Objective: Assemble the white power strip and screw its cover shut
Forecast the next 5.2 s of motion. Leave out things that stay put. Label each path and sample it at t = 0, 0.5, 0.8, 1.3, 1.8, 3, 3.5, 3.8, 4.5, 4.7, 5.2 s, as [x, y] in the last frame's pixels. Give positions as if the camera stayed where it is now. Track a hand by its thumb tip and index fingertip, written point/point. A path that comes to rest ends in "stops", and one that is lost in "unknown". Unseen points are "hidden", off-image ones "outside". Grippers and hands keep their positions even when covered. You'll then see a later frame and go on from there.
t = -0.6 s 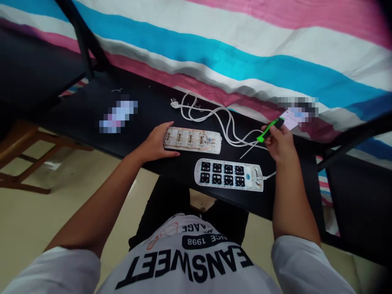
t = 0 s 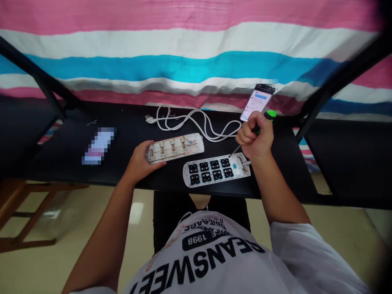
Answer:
white power strip back cover with metal contacts: [175, 149] [175, 149] [174, 149] [172, 148] [170, 148] [172, 148] [173, 150] [173, 149] [180, 150] [189, 152] [209, 165]
green and black screwdriver: [257, 127] [261, 135] [253, 132] [250, 130] [255, 135] hidden [234, 146] stops
left hand: [164, 162]/[154, 142] [164, 161]/[153, 142] [163, 160]/[152, 142] [161, 160]/[151, 142] [159, 158]/[150, 142] [139, 157]/[143, 152] [141, 158]/[144, 153] [142, 158]/[144, 152] [146, 162]/[145, 154] [154, 163]/[153, 154] [172, 173]/[175, 166]
right hand: [259, 111]/[254, 127] [254, 120]/[253, 135] [241, 119]/[244, 132] [239, 117]/[243, 129] [272, 114]/[260, 129] [194, 144]/[197, 142] [195, 143]/[198, 138] [197, 141]/[200, 136] [216, 142]/[216, 139] [226, 145]/[227, 143] [246, 164]/[242, 160]

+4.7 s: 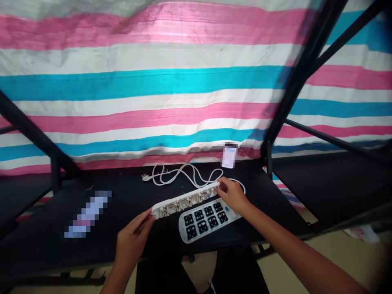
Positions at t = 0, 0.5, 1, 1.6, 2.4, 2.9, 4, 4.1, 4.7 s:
white power strip back cover with metal contacts: [186, 201] [205, 211] [209, 215] [211, 217] [203, 222] [207, 222] [204, 224] stops
white power strip body with black sockets: [208, 220] [208, 220] [215, 227] hidden hidden hidden hidden hidden hidden
left hand: [154, 218]/[152, 210] [171, 227]/[174, 219] [177, 232]/[180, 226] [189, 236]/[186, 210] [180, 241]/[179, 211] [186, 246]/[182, 210] [181, 248]/[179, 212] [181, 249]/[179, 212] [186, 243]/[180, 209]
right hand: [216, 189]/[216, 187] [237, 204]/[233, 200] [244, 210]/[233, 199] [247, 210]/[229, 194] [236, 235]/[222, 199] [237, 230]/[223, 198] [235, 231]/[220, 199] [234, 232]/[220, 199] [226, 231]/[220, 198]

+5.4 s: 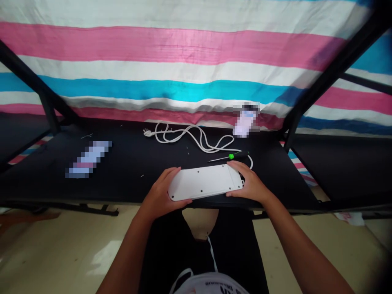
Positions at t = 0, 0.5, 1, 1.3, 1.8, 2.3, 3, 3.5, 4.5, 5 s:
left hand: [190, 198]/[182, 169] [190, 200]/[183, 169] [189, 202]/[182, 171] [190, 206]/[182, 172] [191, 208]/[183, 171] [191, 208]/[182, 171] [191, 205]/[181, 168] stops

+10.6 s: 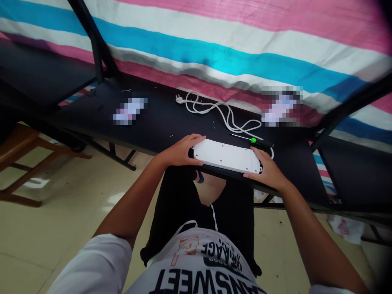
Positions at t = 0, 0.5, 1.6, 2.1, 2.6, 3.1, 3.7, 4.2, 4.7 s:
white power strip back cover with metal contacts: [227, 156] [226, 157] [233, 153] [233, 153] [229, 158] [205, 153] [205, 155] [226, 159] [224, 160]
right hand: [243, 174]/[249, 148] [243, 175]/[249, 148] [262, 143]/[264, 139] [261, 144]/[265, 140] [248, 153]/[251, 137] [210, 167]/[200, 147] [212, 173]/[208, 141] [242, 160]/[241, 143] [262, 141]/[265, 137]

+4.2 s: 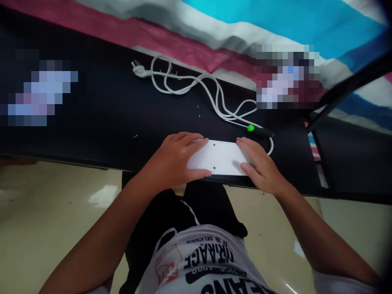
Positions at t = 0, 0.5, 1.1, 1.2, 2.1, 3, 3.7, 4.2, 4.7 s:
green and black screwdriver: [252, 128] [258, 127] [250, 103] [242, 105] [234, 110] [220, 119] [232, 104] [248, 111] [247, 124]
small metal screw: [199, 115] [199, 115] [199, 115] [199, 115] [189, 133] [181, 142] hidden hidden hidden
small metal screw: [198, 107] [198, 107] [198, 107] [198, 107] [198, 107] [198, 107] [199, 108] [208, 138] [217, 162]
left hand: [206, 174]/[209, 143] [202, 176]/[204, 142] [201, 179]/[202, 143] [201, 178]/[201, 143] [191, 180]/[183, 131] [190, 180]/[183, 132] [191, 179]/[183, 133] [191, 178]/[185, 135] [190, 177]/[185, 136]
right hand: [242, 163]/[240, 139] [264, 132]/[266, 126] [261, 85]/[267, 89] [254, 90]/[261, 92] [252, 92]/[251, 95] [233, 102]/[234, 103] [245, 94]/[251, 96] [266, 83]/[263, 94] [259, 92]/[256, 98]

